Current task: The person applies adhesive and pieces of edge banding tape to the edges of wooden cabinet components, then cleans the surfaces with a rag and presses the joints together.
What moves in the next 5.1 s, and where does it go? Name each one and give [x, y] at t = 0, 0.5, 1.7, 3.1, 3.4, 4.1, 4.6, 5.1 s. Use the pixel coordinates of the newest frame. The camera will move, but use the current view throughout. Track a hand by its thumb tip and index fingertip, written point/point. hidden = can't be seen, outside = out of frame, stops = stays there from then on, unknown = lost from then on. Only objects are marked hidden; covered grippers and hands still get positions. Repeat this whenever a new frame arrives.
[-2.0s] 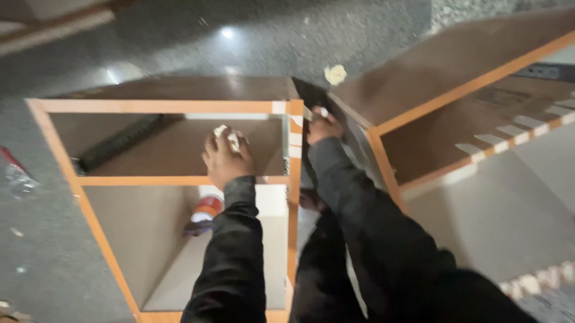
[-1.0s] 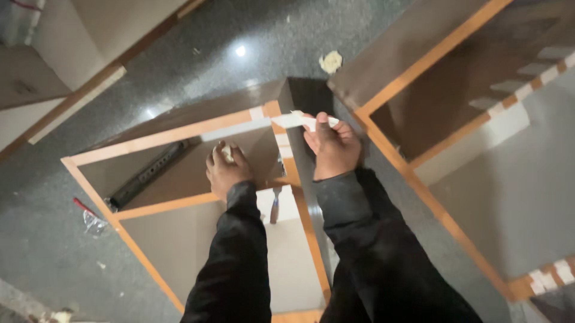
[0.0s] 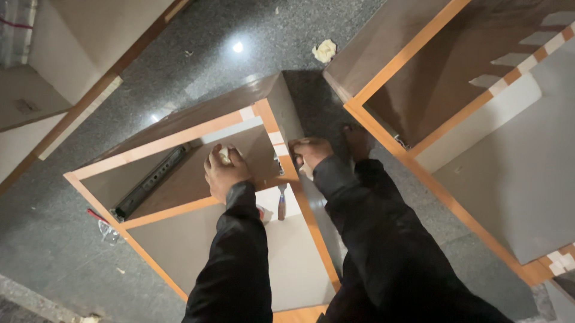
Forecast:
crumpled ball of masking tape: [225, 155] [226, 155] [232, 152] [234, 149] [243, 151] [253, 151] stops
bunch of white masking tape strips: [305, 168] [303, 171] [306, 164] [317, 134] [271, 164] [339, 87] [334, 86] [296, 96]
left hand: [231, 147]/[219, 146] [232, 148]/[219, 146] [237, 146]/[224, 143] [244, 146]/[228, 141] [255, 151]/[237, 145] [267, 152]/[246, 145] stops
right hand: [296, 146]/[289, 145] [297, 149]/[293, 148] [298, 141]/[301, 138] [319, 119]/[315, 120] [272, 150]/[273, 148] [303, 91]/[303, 90] [300, 89]/[307, 88] [280, 105]/[274, 74]

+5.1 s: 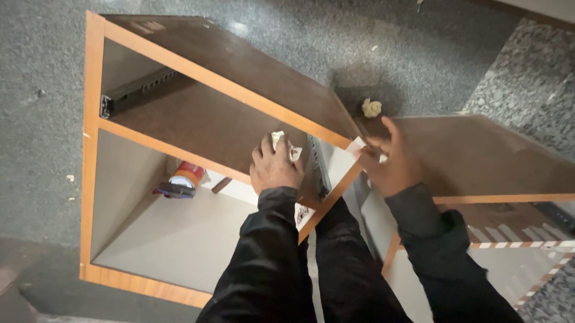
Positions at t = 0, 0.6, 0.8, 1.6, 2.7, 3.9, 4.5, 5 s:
crumpled ball of masking tape: [286, 146] [284, 146] [283, 146] [286, 146] [300, 180] outside outside [398, 277]
bunch of white masking tape strips: [377, 160] [339, 158] hidden hidden [356, 220] outside [356, 318] [401, 269]
bucket with round blue lid: hidden hidden hidden hidden hidden [406, 312] [406, 312] [396, 288]
left hand: [295, 158]/[284, 136] [294, 158]/[282, 135] [293, 159]/[280, 135] [296, 161]/[282, 135] [317, 189]/[313, 179] outside/[375, 315] [361, 298]/[371, 292] [338, 319]/[337, 308]
right hand: [358, 153]/[374, 127] [323, 172]/[319, 161] [300, 181]/[303, 168] [357, 136]/[352, 133] [371, 224]/[377, 198] outside/[373, 322] [361, 315]/[358, 309] [409, 269]/[422, 267]

